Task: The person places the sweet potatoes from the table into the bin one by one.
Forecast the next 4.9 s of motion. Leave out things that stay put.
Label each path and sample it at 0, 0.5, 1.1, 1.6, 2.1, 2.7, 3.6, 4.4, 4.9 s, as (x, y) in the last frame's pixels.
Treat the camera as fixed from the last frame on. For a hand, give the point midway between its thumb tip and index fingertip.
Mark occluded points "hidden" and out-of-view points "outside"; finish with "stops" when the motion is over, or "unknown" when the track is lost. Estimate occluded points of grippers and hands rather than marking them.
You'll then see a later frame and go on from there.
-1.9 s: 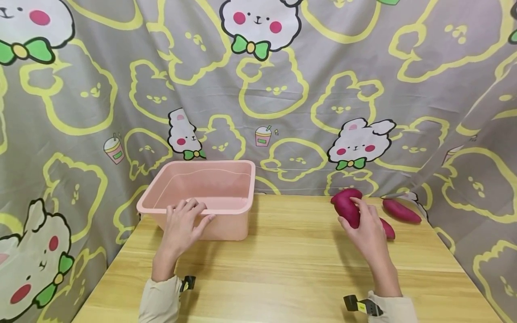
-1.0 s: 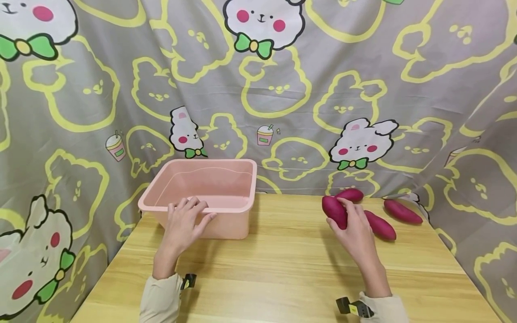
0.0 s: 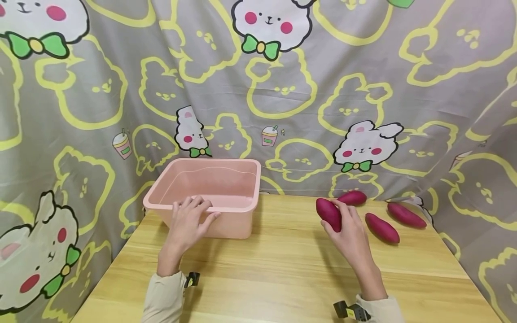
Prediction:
purple sweet potato: (329, 214) (326, 213) (318, 212) (308, 205) (294, 196) (277, 188) (253, 180) (239, 184) (239, 190)
right hand: (329, 213) (327, 212) (316, 211) (306, 204) (293, 195) (277, 187) (253, 180) (241, 183) (238, 188)

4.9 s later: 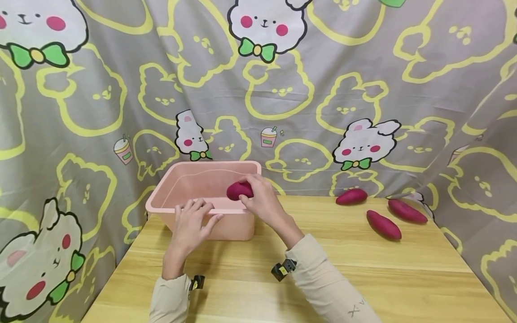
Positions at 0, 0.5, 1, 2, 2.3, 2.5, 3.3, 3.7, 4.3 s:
purple sweet potato: (240, 191) (238, 197) (245, 203) stops
right hand: (239, 189) (234, 194) (236, 191) (265, 198) (274, 200) (283, 199) (317, 192) (329, 192) (343, 192)

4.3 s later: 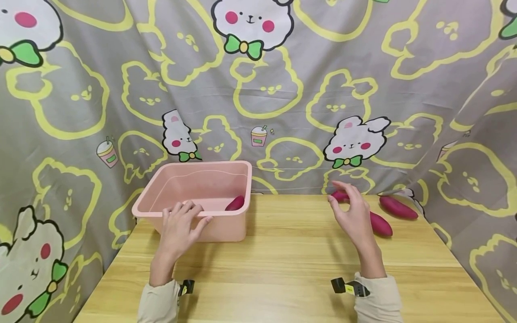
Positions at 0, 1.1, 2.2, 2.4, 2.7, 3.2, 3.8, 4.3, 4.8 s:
right hand: (333, 191) (357, 197) (369, 208) (370, 211) (371, 214) (371, 218) (374, 219) (377, 221) (379, 221)

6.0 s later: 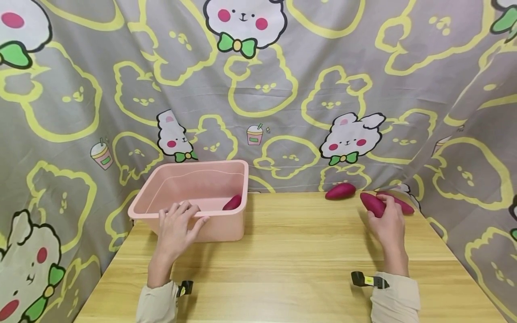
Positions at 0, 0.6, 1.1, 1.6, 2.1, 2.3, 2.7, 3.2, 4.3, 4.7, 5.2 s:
purple sweet potato: (376, 206) (378, 199) (379, 197) (378, 194) (374, 191) (369, 190) (362, 190) (353, 189) (337, 187) (334, 187) (331, 189)
right hand: (378, 205) (381, 198) (382, 196) (381, 192) (377, 189) (372, 188) (363, 187) (355, 186) (339, 186) (335, 186) (332, 187)

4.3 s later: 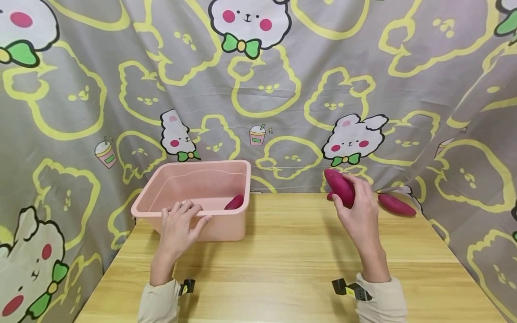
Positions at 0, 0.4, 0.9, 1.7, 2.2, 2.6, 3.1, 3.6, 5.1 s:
purple sweet potato: (340, 188) (337, 188) (334, 189) (317, 189) (310, 190) (300, 193) (289, 194) (273, 196) (232, 185)
right hand: (342, 187) (338, 187) (334, 187) (318, 190) (310, 191) (301, 193) (289, 196) (273, 196) (235, 186)

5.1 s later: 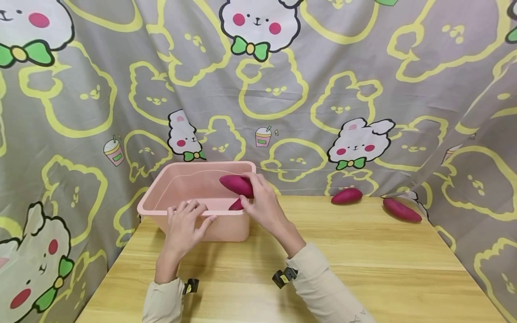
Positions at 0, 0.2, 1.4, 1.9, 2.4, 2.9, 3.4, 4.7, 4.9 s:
right hand: (241, 186) (237, 187) (232, 195) (240, 195) (257, 197) (276, 200) (295, 197) (336, 186) (344, 185)

